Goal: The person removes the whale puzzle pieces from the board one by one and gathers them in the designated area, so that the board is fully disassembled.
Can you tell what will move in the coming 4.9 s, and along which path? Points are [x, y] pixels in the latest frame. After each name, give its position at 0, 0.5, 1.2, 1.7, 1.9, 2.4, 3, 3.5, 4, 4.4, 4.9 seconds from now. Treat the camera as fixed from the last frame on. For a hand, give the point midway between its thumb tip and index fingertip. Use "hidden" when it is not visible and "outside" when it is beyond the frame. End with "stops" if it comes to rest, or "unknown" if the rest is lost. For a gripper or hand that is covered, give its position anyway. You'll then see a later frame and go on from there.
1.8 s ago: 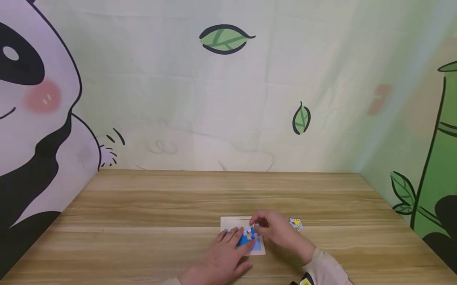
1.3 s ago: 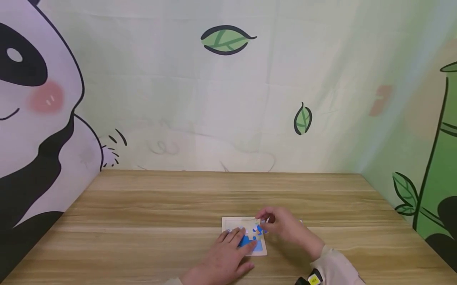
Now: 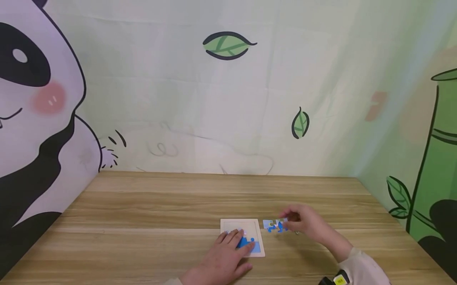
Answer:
blue and white whale tail puzzle piece: [280, 226] [291, 233] [299, 238] stops
right hand: [274, 215] [286, 221] [291, 226] [291, 228] [290, 227] [282, 220] [272, 215] [265, 215] [253, 217] [243, 219] [239, 224]

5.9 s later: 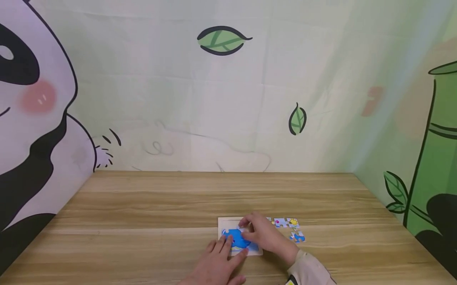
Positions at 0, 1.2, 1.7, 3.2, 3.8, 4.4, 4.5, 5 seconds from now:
solid blue whale body puzzle piece: [239, 236] [238, 235] [238, 235] [244, 227] [263, 225] [274, 230] [276, 231] [284, 237]
right hand: [237, 223] [235, 224] [235, 223] [240, 214] [254, 209] [268, 212] [269, 213] [275, 218]

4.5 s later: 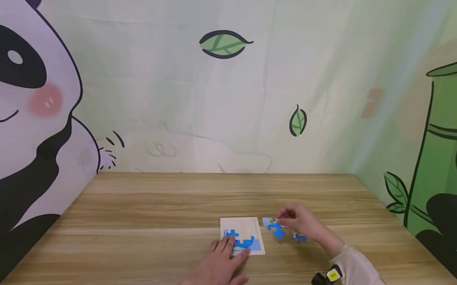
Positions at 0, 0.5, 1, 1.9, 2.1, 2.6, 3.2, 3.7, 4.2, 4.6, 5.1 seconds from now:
solid blue whale body puzzle piece: [278, 230] [285, 236] stops
right hand: [270, 213] [276, 218] [277, 221] [264, 213] [260, 212] [250, 212] [239, 215] [232, 222] stops

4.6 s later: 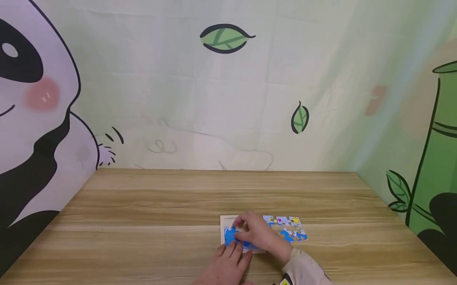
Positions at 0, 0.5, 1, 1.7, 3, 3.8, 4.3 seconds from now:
blue whale head puzzle piece: [230, 233] [230, 232] [230, 231] [231, 227] [262, 220] [271, 231] [271, 232]
right hand: [231, 225] [232, 223] [232, 221] [233, 217] [259, 209] [267, 221] [267, 222]

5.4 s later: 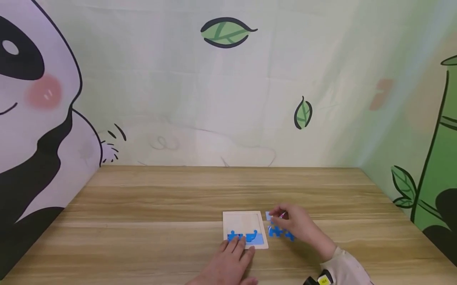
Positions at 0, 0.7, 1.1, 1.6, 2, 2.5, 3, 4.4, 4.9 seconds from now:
light blue corner puzzle piece: [257, 238] [257, 238] [257, 238] [257, 238] [257, 238] [258, 236] [258, 236] [283, 226] [297, 230]
right hand: [265, 211] [255, 218] [253, 224] [252, 227] [252, 227] [252, 224] [252, 222] [275, 211] [287, 215]

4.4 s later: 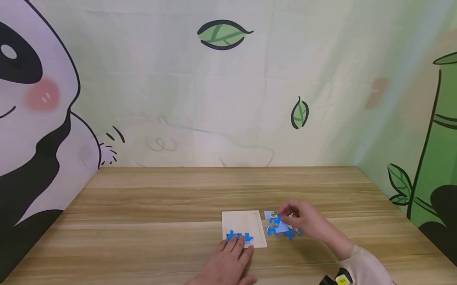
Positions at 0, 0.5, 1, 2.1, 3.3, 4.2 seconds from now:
light blue corner puzzle piece: [281, 225] [295, 228] [305, 235] [310, 243] stops
right hand: [273, 210] [284, 214] [293, 220] [297, 228] [284, 214] [253, 217]

